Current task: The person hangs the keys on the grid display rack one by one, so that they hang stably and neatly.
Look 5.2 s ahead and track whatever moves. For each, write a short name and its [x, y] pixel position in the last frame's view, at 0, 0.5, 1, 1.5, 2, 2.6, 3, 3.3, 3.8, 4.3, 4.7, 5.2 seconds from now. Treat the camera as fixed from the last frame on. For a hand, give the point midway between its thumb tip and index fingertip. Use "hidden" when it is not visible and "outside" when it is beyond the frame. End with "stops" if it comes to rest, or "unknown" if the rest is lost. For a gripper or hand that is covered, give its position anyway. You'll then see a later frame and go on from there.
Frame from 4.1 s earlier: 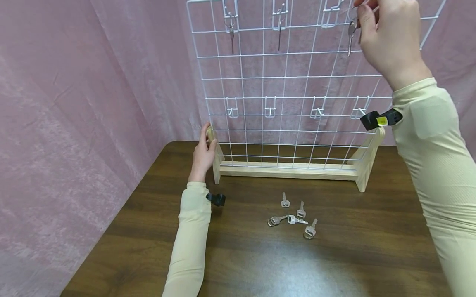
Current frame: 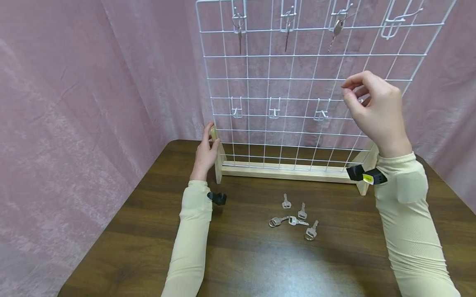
right hand: [343, 87] [332, 117] [317, 138] [302, 162] [290, 181] [286, 203] [289, 206] [286, 205] [288, 207] [288, 206] [290, 206] [294, 193]

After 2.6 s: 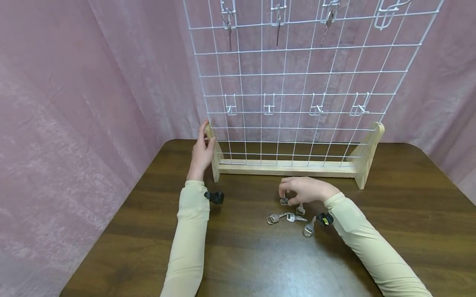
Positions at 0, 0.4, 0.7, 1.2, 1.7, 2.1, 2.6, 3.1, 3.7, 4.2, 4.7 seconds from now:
silver key with ring: [284, 200] [284, 201] [283, 201] [286, 202] [285, 204] [285, 203] [287, 193] [298, 176] [312, 162] [313, 156] [314, 156]
right hand: [283, 200] [287, 204] [284, 202] [286, 204] [286, 203] [288, 203] [291, 190] [297, 173] [309, 152] [311, 147] [310, 147]

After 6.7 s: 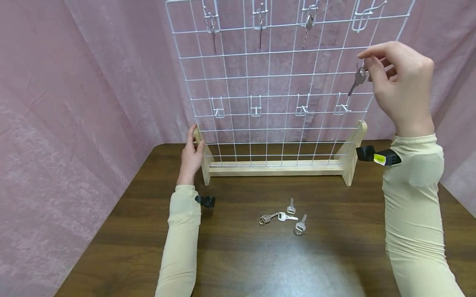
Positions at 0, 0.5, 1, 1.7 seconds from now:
silver key with ring: [358, 80] [384, 35] [384, 22] [373, 30]
right hand: [364, 55] [390, 2] outside [377, 5]

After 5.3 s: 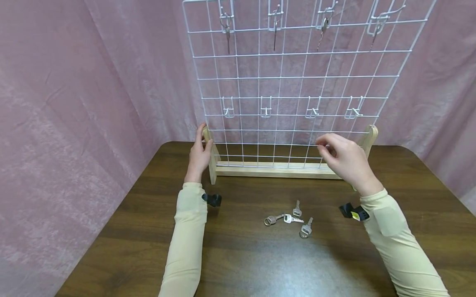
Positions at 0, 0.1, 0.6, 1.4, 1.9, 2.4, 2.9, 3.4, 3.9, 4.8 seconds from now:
silver key with ring: [272, 219] [272, 219] [272, 219] [272, 219] [268, 221] [271, 224] [271, 222] [279, 208] [301, 178] [316, 161]
right hand: [316, 145] [312, 147] [293, 162] [262, 210] [266, 221] [270, 223] [270, 221] [279, 200] [299, 174] [315, 152]

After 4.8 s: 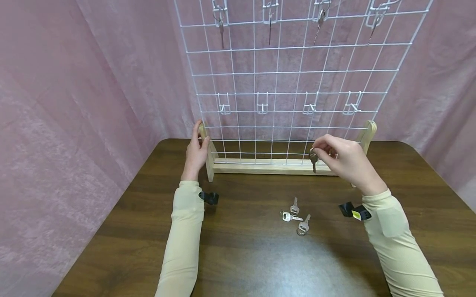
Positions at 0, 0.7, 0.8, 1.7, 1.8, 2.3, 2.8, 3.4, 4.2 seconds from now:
silver key with ring: [314, 159] [303, 148] [303, 146] [256, 128] [252, 126] [239, 123] [229, 121] [223, 119] [223, 118]
right hand: [313, 150] [304, 137] [301, 136] [254, 116] [250, 113] [235, 110] [222, 110] stops

